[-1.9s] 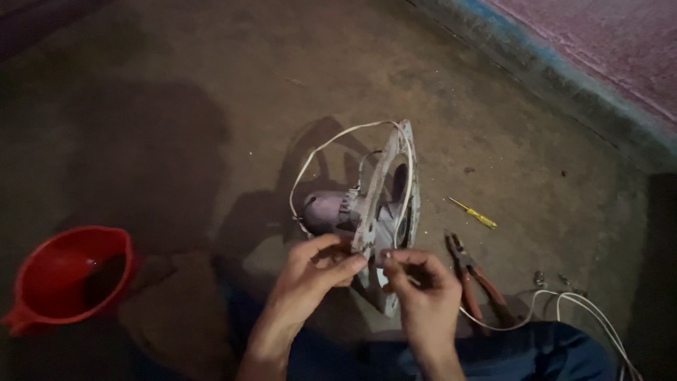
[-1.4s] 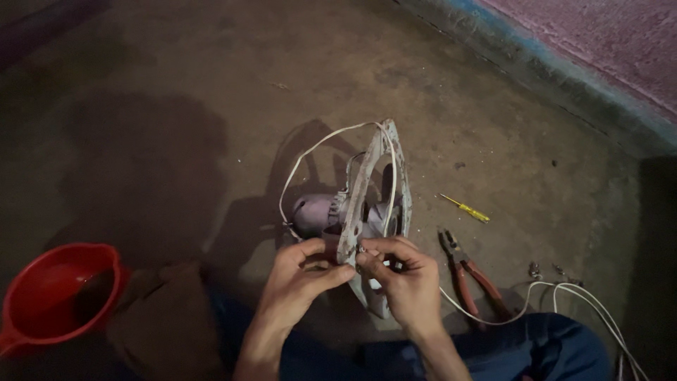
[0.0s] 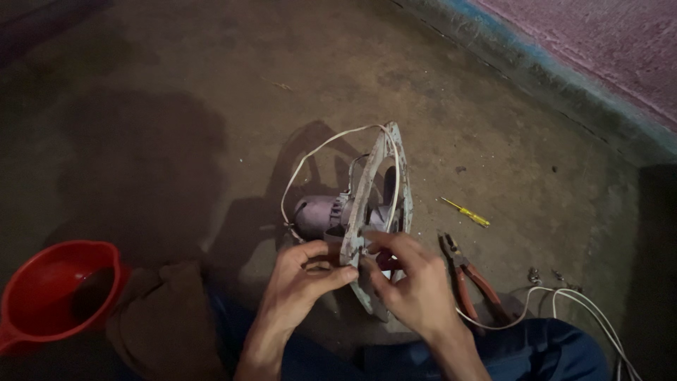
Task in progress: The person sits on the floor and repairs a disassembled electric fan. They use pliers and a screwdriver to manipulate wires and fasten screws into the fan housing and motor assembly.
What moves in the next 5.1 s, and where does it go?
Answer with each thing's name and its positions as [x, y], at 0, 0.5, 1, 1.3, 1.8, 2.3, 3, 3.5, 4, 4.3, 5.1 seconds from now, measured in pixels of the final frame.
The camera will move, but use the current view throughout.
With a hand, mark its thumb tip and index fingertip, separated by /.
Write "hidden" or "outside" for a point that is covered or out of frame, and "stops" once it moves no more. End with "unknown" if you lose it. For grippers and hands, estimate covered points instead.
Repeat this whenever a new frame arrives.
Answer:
right hand: [369, 263]/[369, 236] [368, 259]/[374, 259] [368, 259]/[371, 248] [367, 255]/[374, 250] [372, 254]/[378, 251] [367, 239]/[375, 257] [365, 251]/[373, 252] [366, 244]/[373, 255] [365, 241]/[369, 251] [363, 246]/[370, 246] [366, 240]/[363, 265]

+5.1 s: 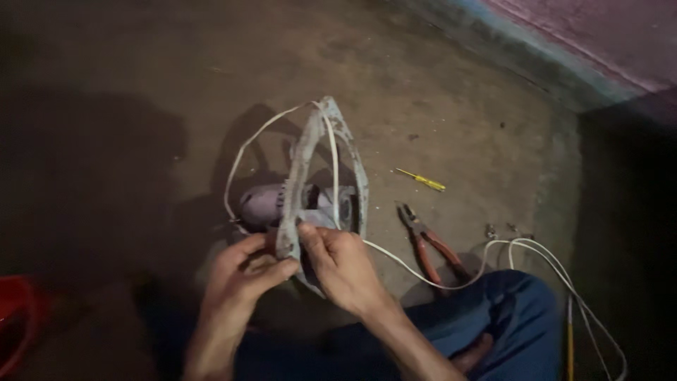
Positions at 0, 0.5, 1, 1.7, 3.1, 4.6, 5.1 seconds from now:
grey exhaust fan with motor and cord: [310, 201] [301, 210] [301, 210] [300, 205] [315, 216] [293, 204] [293, 204]
small bolt with nut: hidden hidden hidden hidden [438, 223] [369, 254] [366, 255]
left hand: [292, 264]/[292, 243] [210, 243]/[219, 242] [221, 232]/[230, 227] [300, 243]/[275, 197] [289, 258]/[255, 240] [362, 258]/[362, 251] [362, 260]/[362, 250]
right hand: [305, 227]/[309, 253] [480, 216]/[489, 209] [474, 223]/[479, 223] [436, 228]/[440, 220] [437, 226]/[438, 215] [376, 264]/[375, 251] [375, 261]/[371, 253]

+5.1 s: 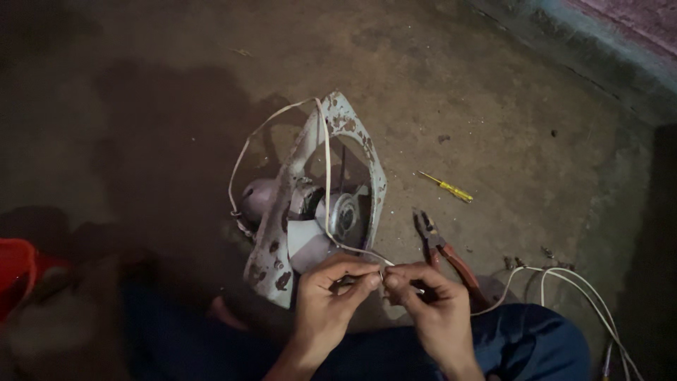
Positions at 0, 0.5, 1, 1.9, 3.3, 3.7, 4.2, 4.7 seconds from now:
grey exhaust fan with motor and cord: [313, 204] [313, 204] [313, 204] [313, 204] [310, 199] [328, 206] [325, 209] [317, 201]
left hand: [375, 280]/[377, 268] [373, 279]/[376, 269] [372, 280]/[375, 270] [373, 278]/[374, 269] [248, 227]/[255, 216] [262, 241]/[268, 230] [264, 253]/[274, 243] [264, 248]/[273, 234]
right hand: [392, 281]/[389, 272] [394, 285]/[392, 265] [391, 281]/[387, 272] [394, 284]/[391, 272] [272, 249]/[273, 234] [293, 258]/[290, 248] [289, 262]/[288, 253] [286, 256]/[290, 243]

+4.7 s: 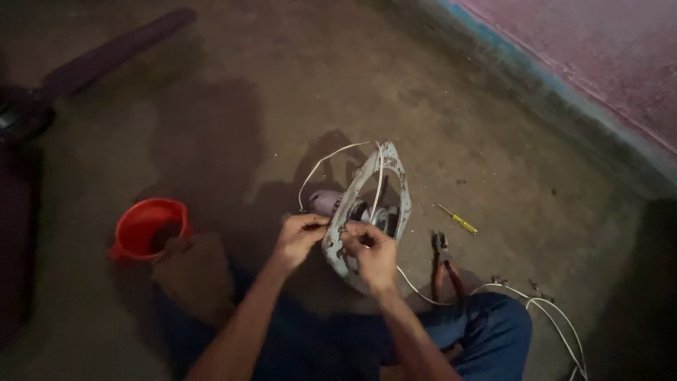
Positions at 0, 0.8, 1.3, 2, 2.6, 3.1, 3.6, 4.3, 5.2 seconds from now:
grey exhaust fan with motor and cord: [362, 210] [356, 193] stops
left hand: [327, 231]/[333, 223] [333, 227]/[334, 212] [331, 227]/[332, 210] [328, 226]/[327, 210] [326, 225]/[328, 212] [326, 226]/[327, 212] [328, 224]/[328, 211] stops
right hand: [343, 235]/[346, 228] [343, 218]/[342, 209] [342, 220]/[339, 209] [337, 220]/[339, 213] [340, 221]/[337, 214] [337, 220]/[337, 214] [334, 217]/[337, 212] [336, 218]/[340, 212] [338, 205]/[347, 217]

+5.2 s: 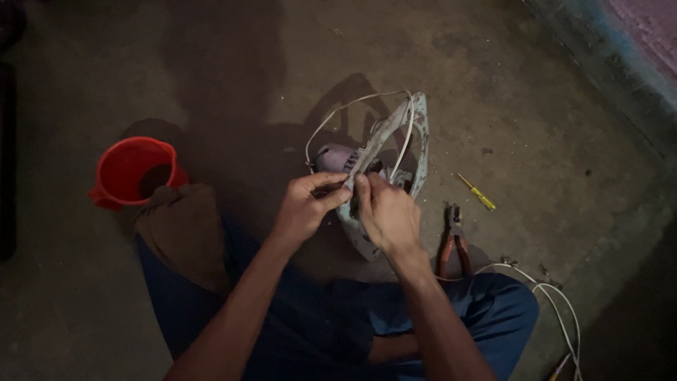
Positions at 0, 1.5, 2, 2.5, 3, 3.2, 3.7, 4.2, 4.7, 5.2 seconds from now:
left hand: [348, 196]/[351, 178] [347, 193]/[350, 178] [345, 197]/[344, 181] [332, 192]/[331, 184] [280, 191]/[280, 189] [270, 207]/[281, 211] [400, 275]/[407, 260] [397, 262]/[393, 250] [397, 257]/[399, 254] [400, 259]/[399, 257]
right hand: [360, 179]/[368, 192] [360, 184]/[368, 187] [362, 181]/[364, 189] [520, 255]/[519, 251] [501, 255]/[511, 254] [509, 246]/[515, 244] [411, 260]/[407, 251] [409, 264]/[401, 249] [418, 269]/[420, 249] [416, 279]/[412, 261]

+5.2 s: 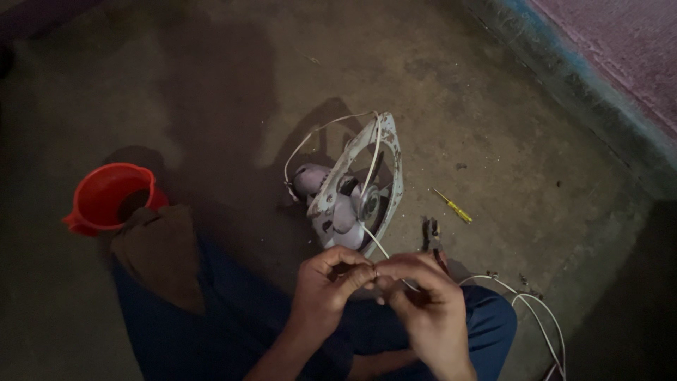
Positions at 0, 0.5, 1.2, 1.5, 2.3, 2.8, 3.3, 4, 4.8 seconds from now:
small bolt with nut: [376, 274] [372, 271] [361, 273] [356, 280] hidden hidden hidden hidden hidden
left hand: [370, 271]/[369, 269] [366, 273]/[365, 272] [355, 277]/[356, 276] [351, 278]/[354, 280] [328, 273]/[333, 272] [310, 234]/[315, 228] [311, 234]/[319, 227] [322, 243]/[322, 235] [317, 249]/[322, 235]
right hand: [385, 288]/[379, 271] [380, 277]/[374, 273] [369, 285]/[364, 274] [365, 295]/[361, 279] [364, 289]/[360, 275] [383, 289]/[383, 278] [350, 260]/[352, 251] [331, 233]/[333, 225] [328, 237]/[336, 228]

